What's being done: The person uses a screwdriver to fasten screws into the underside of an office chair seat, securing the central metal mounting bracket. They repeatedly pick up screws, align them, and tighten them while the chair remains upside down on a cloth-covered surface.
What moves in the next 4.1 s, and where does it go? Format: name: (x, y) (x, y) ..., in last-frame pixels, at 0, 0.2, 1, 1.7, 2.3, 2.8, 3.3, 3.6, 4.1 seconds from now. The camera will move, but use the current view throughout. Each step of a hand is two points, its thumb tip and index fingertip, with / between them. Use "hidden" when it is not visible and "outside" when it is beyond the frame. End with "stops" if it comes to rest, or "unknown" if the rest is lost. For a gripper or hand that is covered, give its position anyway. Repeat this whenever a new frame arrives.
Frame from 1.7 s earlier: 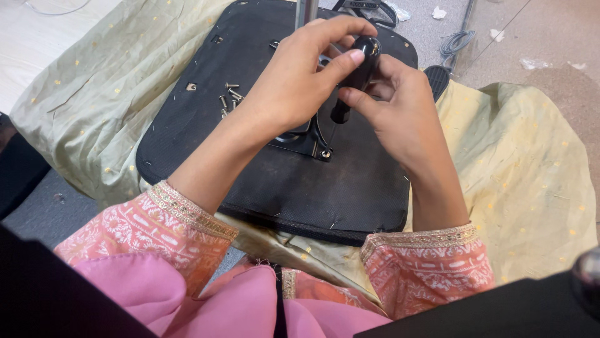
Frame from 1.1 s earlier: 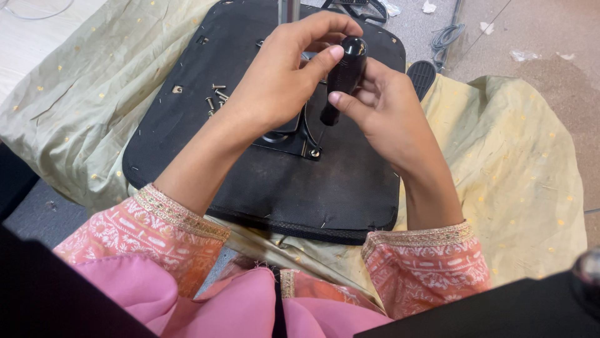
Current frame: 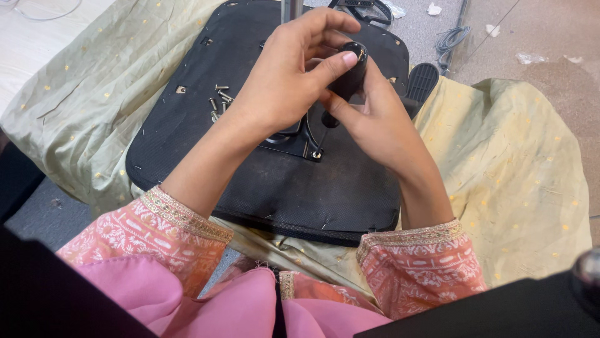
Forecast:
left hand: (352, 56)/(357, 28) (341, 53)/(354, 29) (344, 65)/(335, 40) (361, 89)/(340, 55) (346, 71)/(349, 37) (359, 73)/(351, 38) (353, 71)/(362, 41) (370, 73)/(360, 41) (360, 66)/(349, 39)
right hand: (320, 92)/(327, 55) (332, 95)/(328, 58) (326, 98)/(329, 61) (326, 107)/(352, 92) (333, 96)/(339, 73) (326, 102)/(336, 71) (334, 90)/(345, 74) (328, 93)/(352, 80) (327, 92)/(325, 53)

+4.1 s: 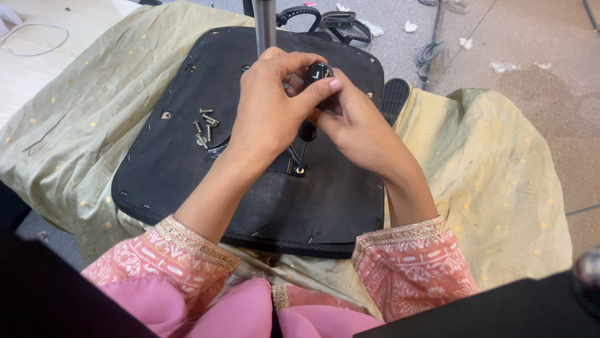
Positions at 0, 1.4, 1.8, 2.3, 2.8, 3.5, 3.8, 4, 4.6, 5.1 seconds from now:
black-handled screwdriver: (313, 105) (310, 101) (305, 102) (303, 106) (299, 107) (300, 109) (299, 110) (298, 109) (298, 113) (290, 110)
left hand: (334, 84)/(322, 60) (305, 72)/(323, 58) (312, 69)/(325, 66) (307, 74)/(326, 60) (294, 69)/(327, 59) (297, 75)/(325, 62) (293, 78)/(329, 64) (294, 75)/(334, 63) (292, 74)/(338, 75) (279, 65)/(325, 66)
right hand: (306, 109)/(302, 73) (300, 108)/(310, 80) (286, 106)/(317, 90) (291, 117)/(294, 91) (283, 111)/(305, 92) (292, 126)/(290, 89) (296, 129)/(300, 97) (289, 126)/(305, 99) (288, 136)/(297, 105) (284, 127)/(294, 100)

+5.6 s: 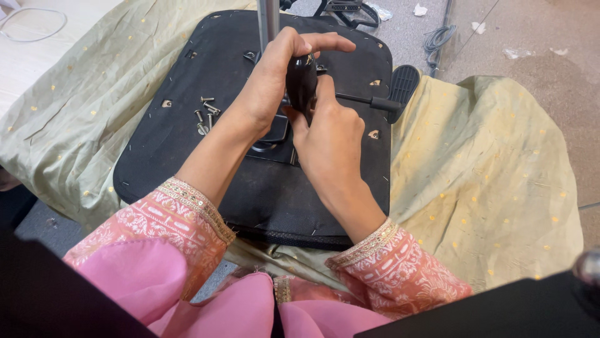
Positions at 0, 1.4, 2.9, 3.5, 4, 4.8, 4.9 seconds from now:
black-handled screwdriver: (302, 96) (301, 92) (293, 97) (315, 106) (352, 93) (386, 135) (398, 139)
left hand: (300, 43)/(346, 51) (294, 31)/(340, 56) (294, 33)/(298, 63) (336, 56)/(343, 73) (209, 138)/(215, 134) (209, 134)/(197, 123) (209, 136)/(193, 127)
right hand: (290, 106)/(311, 92) (289, 109)/(311, 102) (282, 114)/(301, 93) (294, 122)/(320, 108) (324, 108)/(346, 94) (357, 149)/(376, 141) (369, 152)/(387, 145)

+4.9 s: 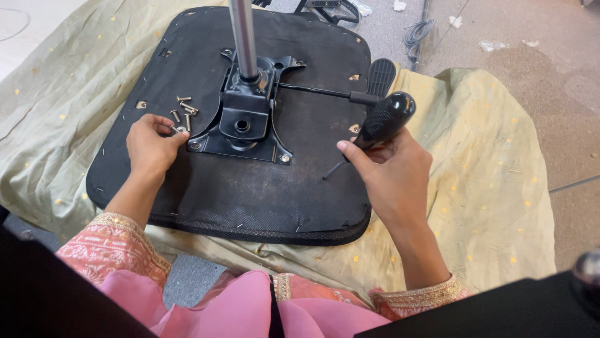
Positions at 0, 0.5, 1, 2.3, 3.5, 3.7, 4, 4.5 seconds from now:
black-handled screwdriver: (372, 131) (389, 128) (293, 93) (260, 107) (268, 94) stops
silver screw: (176, 130) (172, 118) (228, 99) (273, 83) (363, 122) (361, 123) stops
left hand: (186, 136)/(169, 127) (178, 117)/(173, 114) (226, 96)/(207, 74) (278, 91)/(276, 84) (279, 100)/(271, 38) (277, 98)/(268, 39) (275, 97)/(266, 40) (278, 100)/(271, 42)
right hand: (345, 145)/(363, 137) (362, 134)/(388, 119) (287, 109)/(302, 82) (277, 101)/(264, 64) (364, 120)/(368, 120) (364, 120)/(368, 120) (362, 121)/(366, 120) (361, 124)/(364, 119)

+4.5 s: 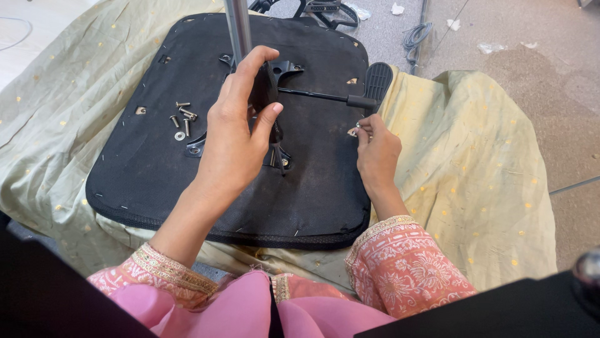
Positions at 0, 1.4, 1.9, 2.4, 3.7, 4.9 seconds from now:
black-handled screwdriver: (266, 101) (279, 87) (365, 61) (406, 48) (393, 63) (396, 63)
left hand: (277, 106)/(269, 51) (291, 84)/(287, 17) (373, 62)/outside (350, 149)/(358, 136) (354, 161)/(361, 134) (355, 162)/(362, 134)
right hand: (360, 128)/(363, 123) (358, 120)/(365, 106) (353, 72)/(362, 42) (390, 56)/(411, 40) (380, 69)/(399, 53) (382, 68)/(401, 52)

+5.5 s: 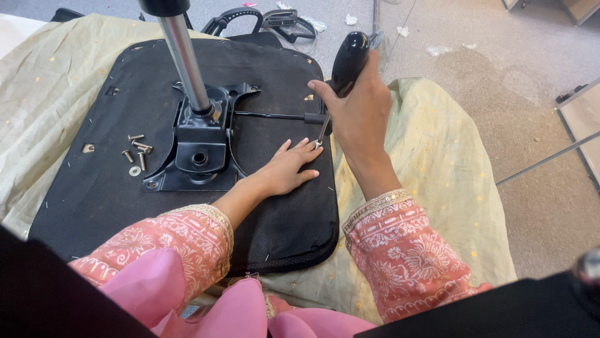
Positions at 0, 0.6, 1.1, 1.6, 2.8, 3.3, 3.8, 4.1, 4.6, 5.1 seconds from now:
black-handled screwdriver: (340, 84) (336, 82) (339, 80) (335, 78) (326, 78) (333, 79) (332, 79) (339, 80) (337, 78) (329, 82)
left hand: (316, 175)/(321, 149) (330, 122)/(323, 102) (333, 105)/(331, 96) (336, 97)/(335, 84) (335, 87)/(330, 76) (336, 95)/(336, 78) (333, 93)/(334, 83) (337, 98)/(334, 79) (332, 91)/(335, 79) (336, 92)/(333, 77)
right hand: (310, 84)/(354, 66) (306, 82)/(349, 65) (312, 71)/(352, 59) (331, 60)/(342, 18) (332, 60)/(333, 14) (323, 63)/(354, 46) (331, 66)/(344, 23) (319, 62)/(356, 58) (325, 65)/(349, 20) (320, 70)/(344, 44)

